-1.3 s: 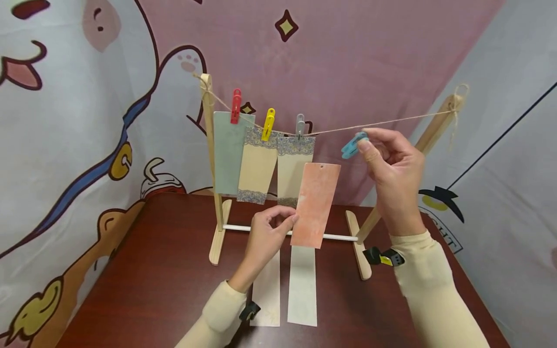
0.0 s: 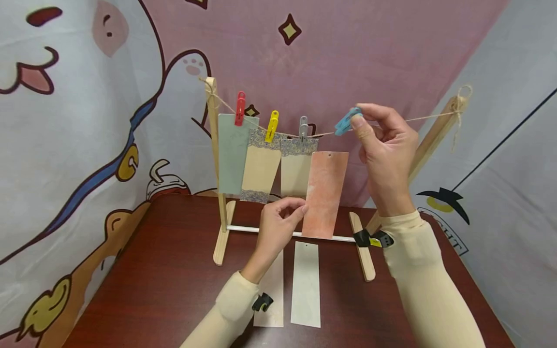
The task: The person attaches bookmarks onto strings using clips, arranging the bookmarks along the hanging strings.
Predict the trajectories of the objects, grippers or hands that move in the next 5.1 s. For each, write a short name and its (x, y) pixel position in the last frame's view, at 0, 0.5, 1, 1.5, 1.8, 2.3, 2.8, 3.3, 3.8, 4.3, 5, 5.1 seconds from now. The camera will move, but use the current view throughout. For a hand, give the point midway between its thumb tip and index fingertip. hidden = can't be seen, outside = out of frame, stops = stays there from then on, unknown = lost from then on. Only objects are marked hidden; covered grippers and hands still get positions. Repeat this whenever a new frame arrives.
salmon orange bookmark: (324, 195) (326, 188) (328, 184) (328, 182) (326, 182) (329, 177) stops
blue clip: (347, 122) (341, 129) (340, 131) (337, 134) (338, 137) (336, 133) stops
left hand: (314, 207) (316, 199) (318, 195) (317, 194) (309, 200) (284, 227) (271, 249) (266, 261) (264, 268) (267, 273) (271, 277) (272, 278)
right hand: (363, 112) (353, 117) (349, 119) (346, 122) (348, 125) (358, 133) (364, 159) (366, 186) (377, 204) (381, 220) (394, 239) (395, 241)

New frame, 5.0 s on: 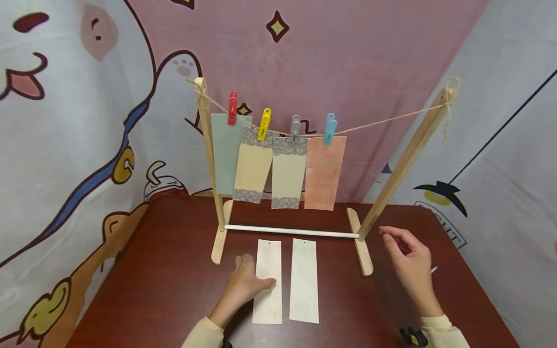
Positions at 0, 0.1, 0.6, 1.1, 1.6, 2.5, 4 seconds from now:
pale cream-pink bookmark: (268, 280) (268, 280) (270, 279) (269, 276) (261, 276) (260, 276) (266, 267)
left hand: (270, 273) (271, 275) (269, 275) (264, 279) (255, 279) (256, 275) (260, 263)
right hand: (391, 232) (392, 234) (396, 248) (405, 256) (415, 262) (422, 259) (411, 263)

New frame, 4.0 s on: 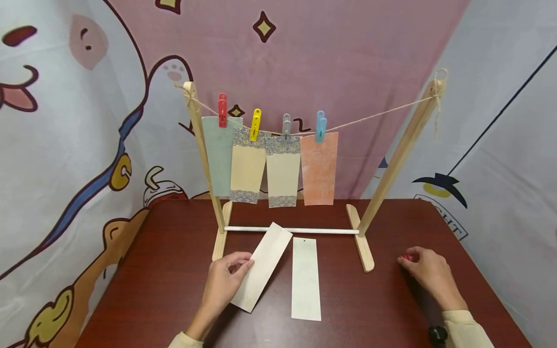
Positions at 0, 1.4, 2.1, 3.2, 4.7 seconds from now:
pale cream-pink bookmark: (262, 267) (298, 242) (314, 229) (342, 207) (353, 179)
red clip: (408, 258) (376, 228) (373, 197) (380, 150) (370, 110)
left hand: (259, 263) (290, 247) (306, 233) (333, 212) (344, 183)
right hand: (412, 257) (386, 223) (386, 190) (394, 143) (384, 100)

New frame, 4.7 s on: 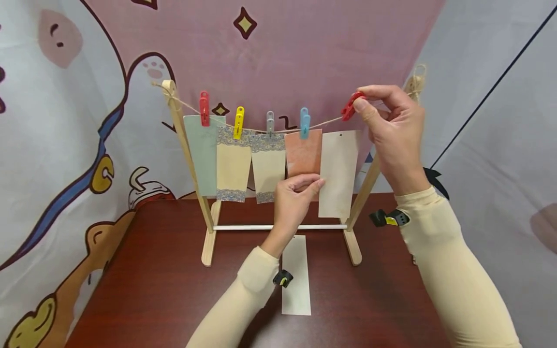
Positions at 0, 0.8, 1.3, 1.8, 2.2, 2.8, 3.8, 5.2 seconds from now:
red clip: (352, 106) (349, 120) (348, 122) stops
left hand: (330, 179) (330, 175) (331, 176) (324, 185) (307, 206) (290, 236) (293, 272) (298, 288)
right hand: (365, 97) (356, 109) (354, 111) (360, 117) (368, 133) (373, 160) (388, 202) (418, 250)

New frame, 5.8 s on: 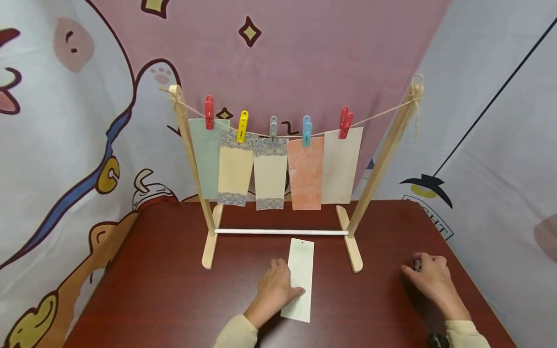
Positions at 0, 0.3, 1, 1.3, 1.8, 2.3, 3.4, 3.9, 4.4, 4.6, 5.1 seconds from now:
pale green-white bookmark: (299, 278) (300, 279) (301, 278) (302, 276) (299, 270) (293, 279) (306, 262) (325, 252) (340, 237) (340, 230) (347, 222)
gray clip: (417, 263) (419, 264) (418, 263) (418, 264) (411, 268) (413, 274) (393, 245) (393, 230) (400, 207) (402, 195) (402, 170)
left hand: (300, 282) (299, 282) (305, 279) (307, 279) (301, 276) (293, 278) (301, 261) (319, 254) (331, 240) (333, 234) (339, 225)
right hand: (418, 263) (424, 264) (427, 268) (426, 269) (419, 272) (414, 271) (400, 241) (405, 223) (414, 201) (417, 190) (416, 164)

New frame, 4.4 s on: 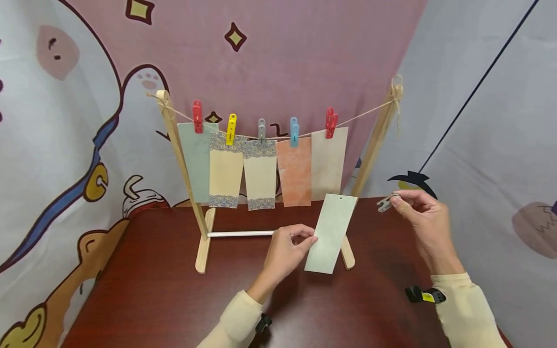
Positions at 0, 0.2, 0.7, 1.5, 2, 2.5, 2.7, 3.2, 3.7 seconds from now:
pale green-white bookmark: (330, 234) (330, 227) (336, 219) (345, 195) (350, 183) (354, 176) (356, 176) (362, 173) (360, 170)
gray clip: (386, 203) (388, 191) (387, 167) (381, 137) (373, 120) (375, 107) (372, 104) (371, 107) (372, 115)
left hand: (323, 238) (324, 232) (329, 223) (338, 201) (343, 190) (346, 185) (347, 184) (353, 179) (350, 175)
right hand: (400, 196) (402, 186) (400, 161) (396, 129) (388, 110) (388, 96) (386, 93) (380, 95) (380, 104)

